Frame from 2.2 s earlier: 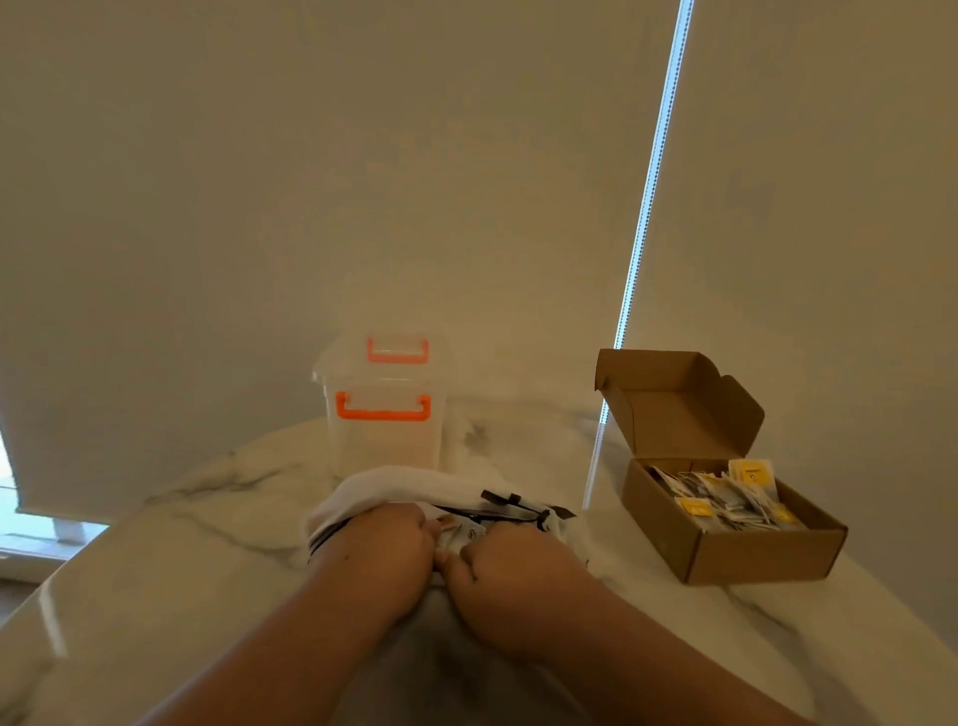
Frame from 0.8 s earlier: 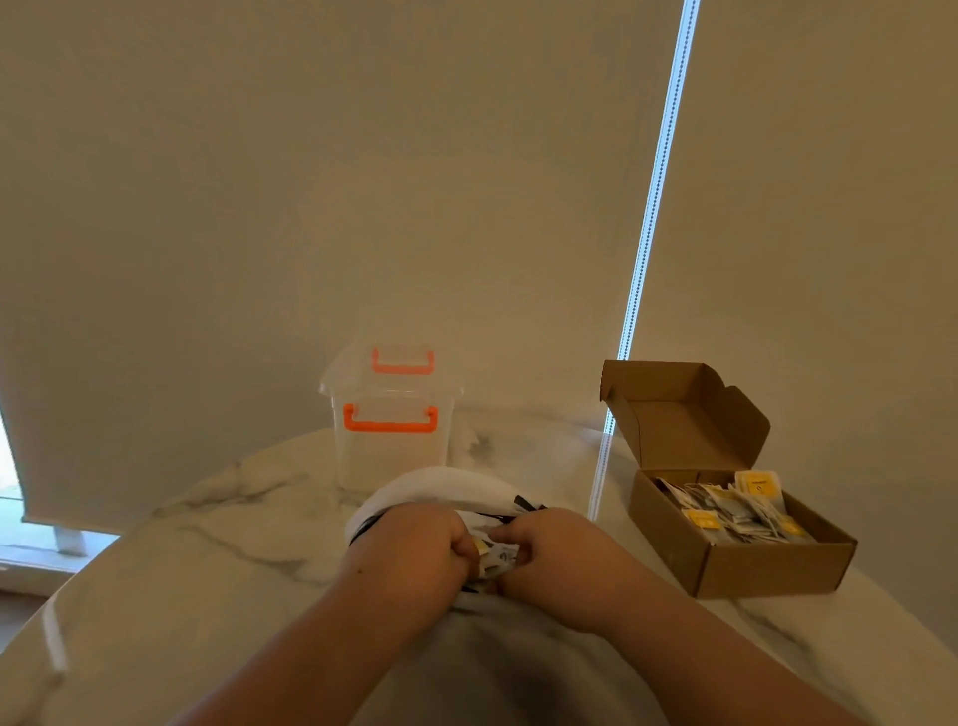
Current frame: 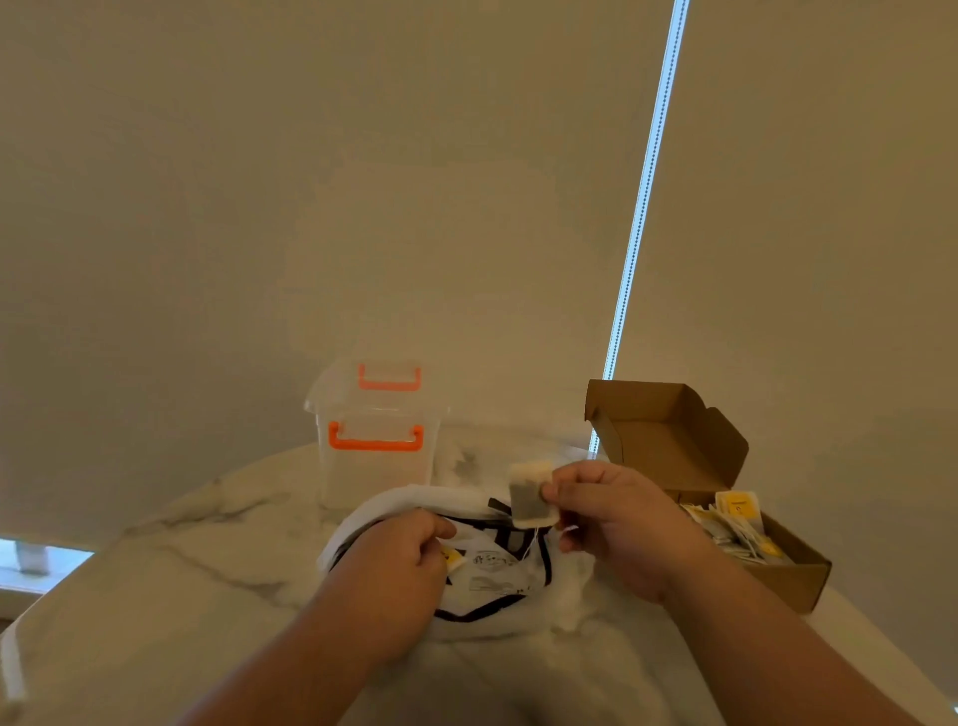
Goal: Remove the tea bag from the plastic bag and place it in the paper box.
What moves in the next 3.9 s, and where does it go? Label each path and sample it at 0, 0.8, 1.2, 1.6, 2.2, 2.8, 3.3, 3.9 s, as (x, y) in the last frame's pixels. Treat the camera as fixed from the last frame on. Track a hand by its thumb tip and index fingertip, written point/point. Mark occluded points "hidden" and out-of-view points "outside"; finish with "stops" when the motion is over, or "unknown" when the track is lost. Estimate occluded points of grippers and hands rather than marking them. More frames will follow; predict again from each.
frosted SHEIN plastic zip bag: (457, 557) (460, 565) (461, 564) (452, 549) (448, 556) (443, 538) (438, 538) (446, 547)
white tea bag with yellow tag: (531, 495) (670, 526) hidden hidden hidden hidden hidden hidden
white tea bag with yellow tag: (451, 561) (451, 561) (451, 561) (451, 561) (457, 571) (470, 578) (483, 586) (710, 442)
left hand: (435, 533)/(460, 522) (437, 542)/(456, 518) (426, 536)/(447, 516) (433, 565)/(439, 558) (423, 593)/(414, 587) (429, 541)/(427, 550) (429, 588)/(429, 563) (496, 626)/(461, 512)
right hand: (546, 499)/(540, 505) (702, 525)/(674, 536) (598, 481)/(568, 491) unknown

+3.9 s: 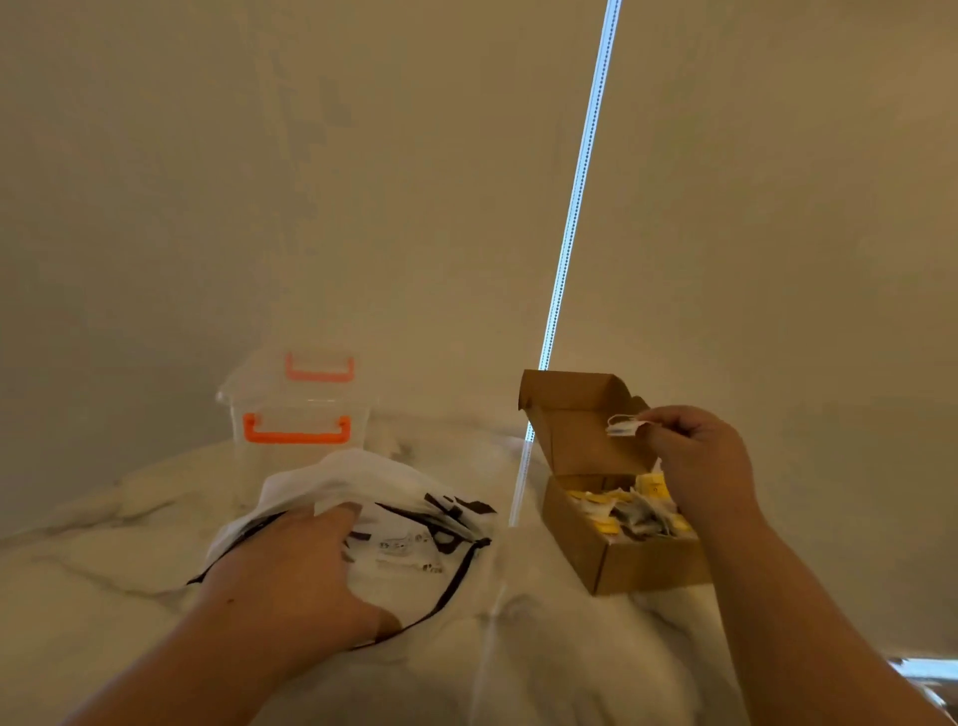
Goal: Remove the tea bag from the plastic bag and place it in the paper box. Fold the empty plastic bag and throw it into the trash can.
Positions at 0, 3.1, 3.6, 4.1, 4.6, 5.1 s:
frosted SHEIN plastic zip bag: (367, 539) (393, 601) (393, 623) (402, 682) (377, 674) (389, 691)
white tea bag with yellow tag: (624, 427) (601, 498) stops
left hand: (415, 615)/(385, 503) (259, 585)/(255, 578) (196, 551)/(208, 540) (395, 598)/(349, 538) (362, 582)/(339, 551) (481, 684)/(446, 571)

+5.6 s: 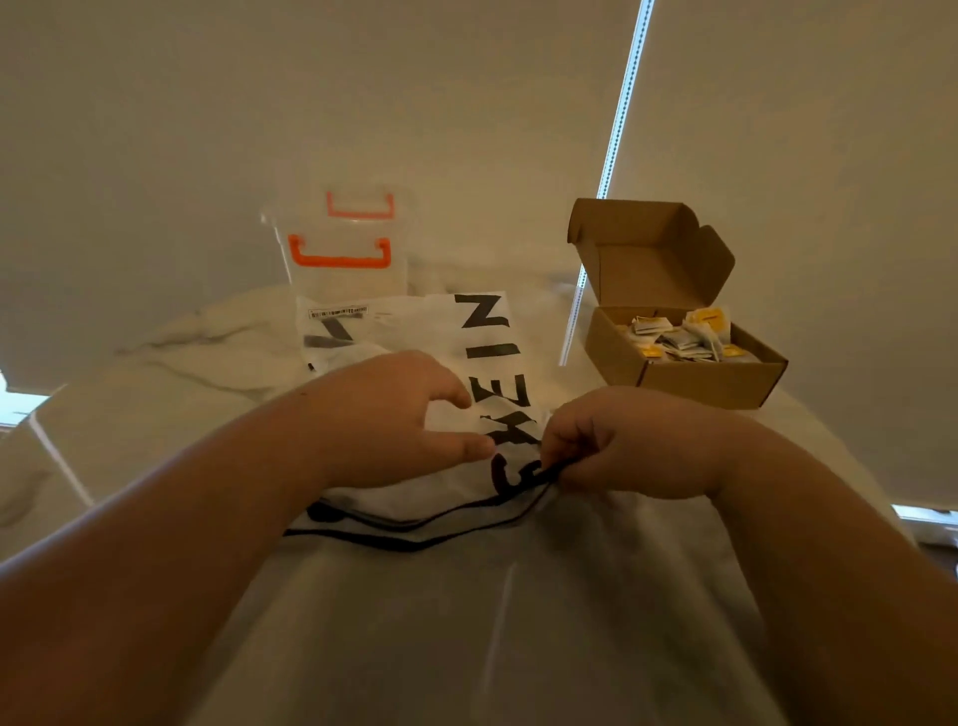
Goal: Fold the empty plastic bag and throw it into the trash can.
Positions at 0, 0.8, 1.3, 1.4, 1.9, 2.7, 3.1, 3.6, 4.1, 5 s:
frosted SHEIN plastic zip bag: (427, 412) (423, 364) (441, 362) (444, 350) (420, 445) (316, 399) (315, 401) (388, 375) (384, 427) (378, 429)
left hand: (504, 448)/(483, 390) (510, 427)/(522, 408) (356, 356)/(359, 372) (356, 301)/(353, 314) (418, 409)/(400, 357) (571, 437)/(545, 369) (537, 422)/(546, 419) (489, 416)/(494, 413) (248, 535)/(258, 529) (226, 496)/(229, 506)
right hand: (549, 476)/(534, 472) (551, 410)/(564, 396) (598, 363)/(612, 353) (599, 358)/(614, 347) (626, 499)/(625, 474) (524, 432)/(533, 403) (513, 439)/(551, 414) (578, 410)/(627, 394) (590, 435)/(638, 409) (540, 489)/(530, 493)

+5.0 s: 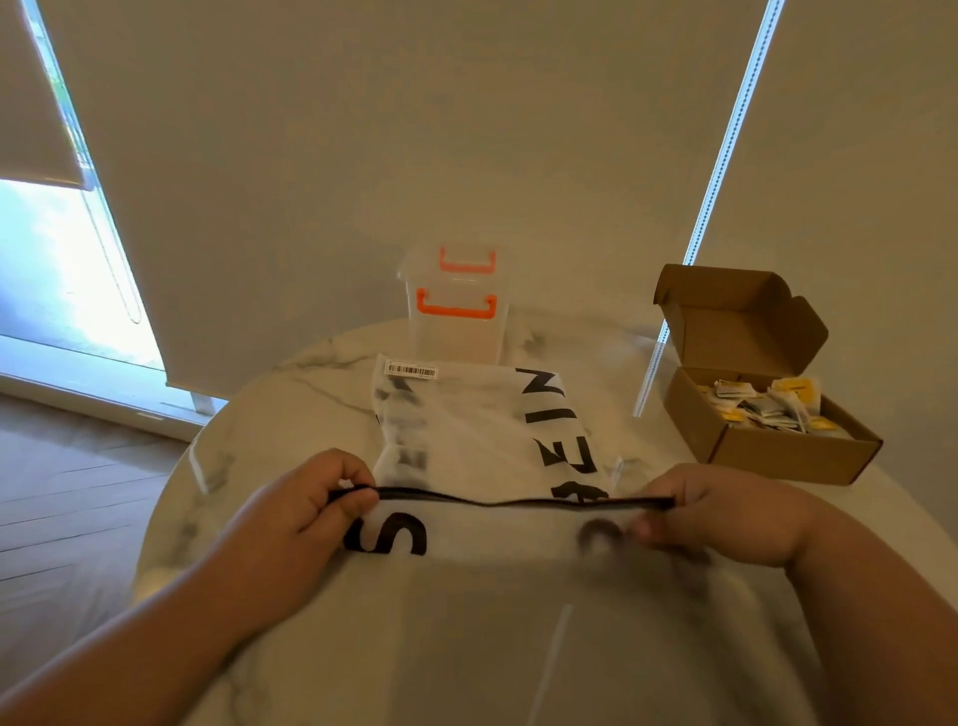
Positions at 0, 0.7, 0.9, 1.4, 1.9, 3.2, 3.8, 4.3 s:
left hand: (367, 493)/(370, 501) (437, 530)/(445, 450) (447, 579)/(454, 478) (417, 525)/(420, 471) (374, 453)/(369, 473) (430, 508)/(448, 449) (393, 452)/(398, 461) (401, 410)/(389, 390)
right hand: (619, 526)/(607, 530) (590, 468)/(575, 403) (554, 591)/(555, 492) (593, 535)/(581, 492) (597, 521)/(579, 522) (562, 511)/(580, 457) (616, 485)/(599, 497) (599, 459)/(614, 451)

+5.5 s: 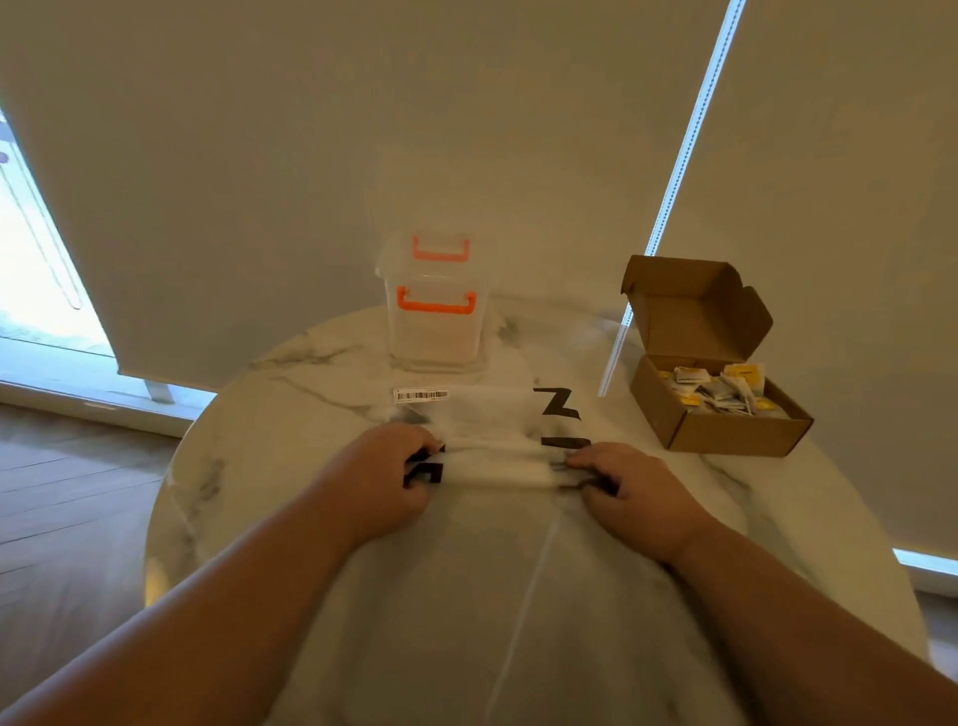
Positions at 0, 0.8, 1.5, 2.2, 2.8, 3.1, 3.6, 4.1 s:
frosted SHEIN plastic zip bag: (491, 442) (490, 451) (488, 454) (510, 457) (825, 364) outside (922, 671) outside
left hand: (419, 480)/(436, 456) (440, 437)/(439, 409) (441, 438)/(436, 402) (454, 443)/(458, 427) (821, 370)/(811, 358) outside outside/(945, 544) (906, 626)/(912, 591)
right hand: (585, 486)/(562, 461) (551, 465)/(533, 442) (550, 467)/(538, 441) (585, 472)/(583, 456) (873, 413)/(862, 410) outside outside/(938, 689) outside

